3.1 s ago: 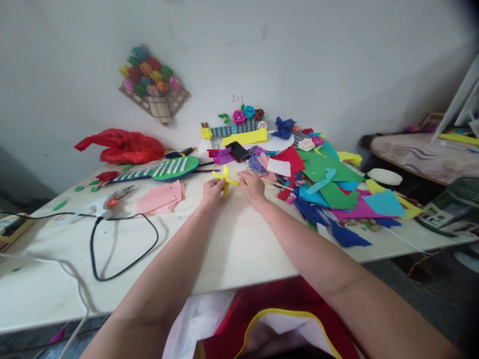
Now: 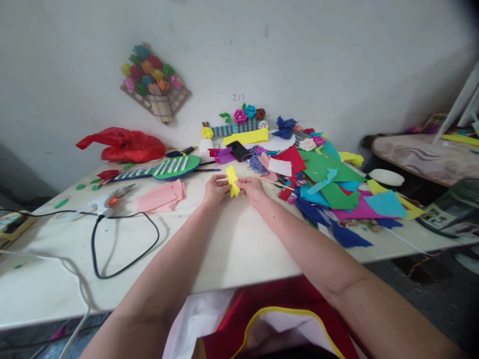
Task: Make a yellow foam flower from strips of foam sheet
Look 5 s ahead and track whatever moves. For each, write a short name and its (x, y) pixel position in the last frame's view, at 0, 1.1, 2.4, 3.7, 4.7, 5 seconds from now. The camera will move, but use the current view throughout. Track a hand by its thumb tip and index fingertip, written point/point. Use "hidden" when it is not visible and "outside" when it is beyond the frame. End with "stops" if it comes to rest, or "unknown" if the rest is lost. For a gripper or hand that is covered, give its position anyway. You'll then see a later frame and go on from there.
left hand: (233, 185)/(225, 178) (234, 186)/(230, 178) (236, 185)/(231, 176) (235, 183)/(231, 177) (240, 188)/(237, 182) (239, 188)/(232, 179)

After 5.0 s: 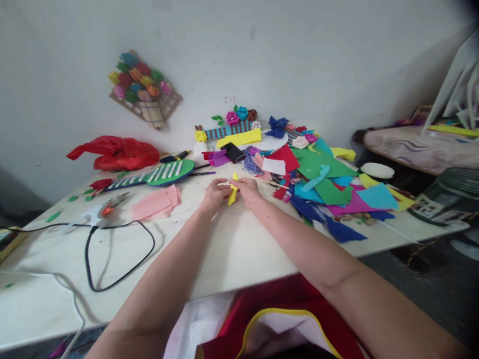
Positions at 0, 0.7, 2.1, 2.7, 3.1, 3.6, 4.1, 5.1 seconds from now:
left hand: (234, 190)/(227, 181) (239, 189)/(234, 183) (236, 185)/(233, 186) (239, 185)/(235, 188) (235, 186)/(234, 189) (234, 184)/(233, 190) (234, 184)/(230, 191) (224, 188)/(228, 182)
right hand: (230, 179)/(235, 184) (235, 175)/(238, 181) (232, 175)/(231, 179) (236, 173)/(236, 179) (231, 177)/(233, 183) (231, 176)/(238, 184) (232, 175)/(235, 183) (235, 189)/(226, 178)

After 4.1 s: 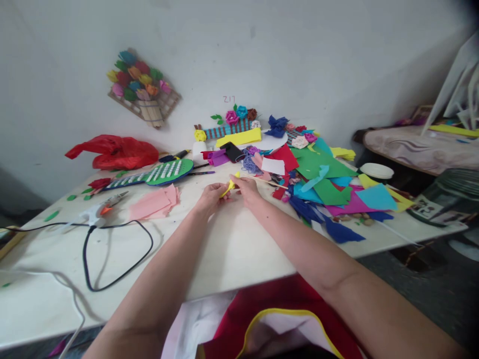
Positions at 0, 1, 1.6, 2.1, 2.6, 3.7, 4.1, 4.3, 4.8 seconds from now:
yellow foam strip: (230, 185) (228, 181) (231, 183) (232, 180) (231, 179) (224, 179) (224, 179) (221, 177) (223, 173)
thin wooden stick: (270, 183) (270, 183) (270, 183) (270, 183) (270, 183) (270, 183) (261, 181) (255, 180) (250, 177)
left hand: (232, 184)/(229, 191) (223, 188)/(227, 182) (225, 189)/(231, 182) (233, 188)/(231, 188) (229, 184)/(228, 186) (225, 182)/(222, 185) (224, 182)/(222, 185) (221, 181)/(220, 183) (222, 177)/(222, 179)
right hand: (231, 175)/(234, 183) (234, 189)/(225, 178) (234, 190)/(225, 177) (234, 184)/(229, 176) (230, 183)/(228, 177) (251, 180)/(248, 177) (254, 177)/(252, 174) (256, 167)/(252, 164) (254, 182)/(252, 178)

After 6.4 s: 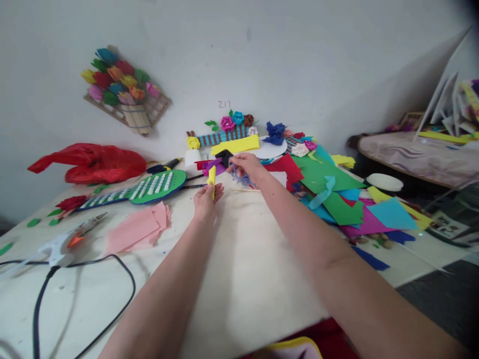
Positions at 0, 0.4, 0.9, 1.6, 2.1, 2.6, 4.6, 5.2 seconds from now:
yellow foam strip: (212, 179) (213, 178) (206, 172) (216, 180) (189, 171) (195, 173) (215, 180) (192, 150)
left hand: (213, 183)/(215, 185) (215, 182)/(217, 183) (205, 177)/(208, 175) (214, 183)/(217, 181) (189, 176)/(191, 171) (196, 177)/(196, 175) (213, 184)/(209, 186) (193, 159)/(190, 166)
right hand: (230, 158)/(230, 163) (230, 164)/(229, 170) (226, 187)/(229, 191) (224, 179)/(223, 183) unknown

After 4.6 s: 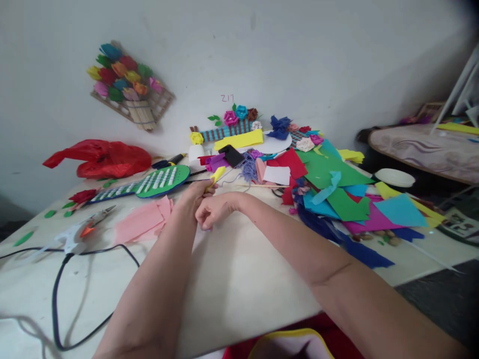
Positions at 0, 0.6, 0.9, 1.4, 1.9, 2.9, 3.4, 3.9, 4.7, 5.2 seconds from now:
yellow foam strip: (218, 175) (194, 144) (203, 156) (210, 164) (214, 165) (209, 169) (215, 174) (217, 180) stops
purple yarn bundle: (249, 170) (250, 168) (256, 163) (252, 166) (252, 161) (250, 166) stops
thin wooden stick: (258, 186) (258, 186) (293, 184) (284, 184) hidden hidden hidden hidden hidden hidden
left hand: (215, 179)/(212, 180) (195, 153)/(193, 161) (203, 162)/(200, 168) (210, 170)/(206, 175) (214, 172)/(210, 177) (209, 174)/(206, 178) (214, 180)/(213, 181) (215, 183)/(216, 182) stops
right hand: (207, 229)/(209, 230) (222, 197)/(216, 191) (250, 178)/(250, 176) (220, 192)/(216, 188) (240, 174)/(242, 175) (252, 173)/(250, 172) (223, 179)/(224, 183) (248, 170)/(245, 172) (226, 185)/(229, 186) (228, 187)/(226, 188)

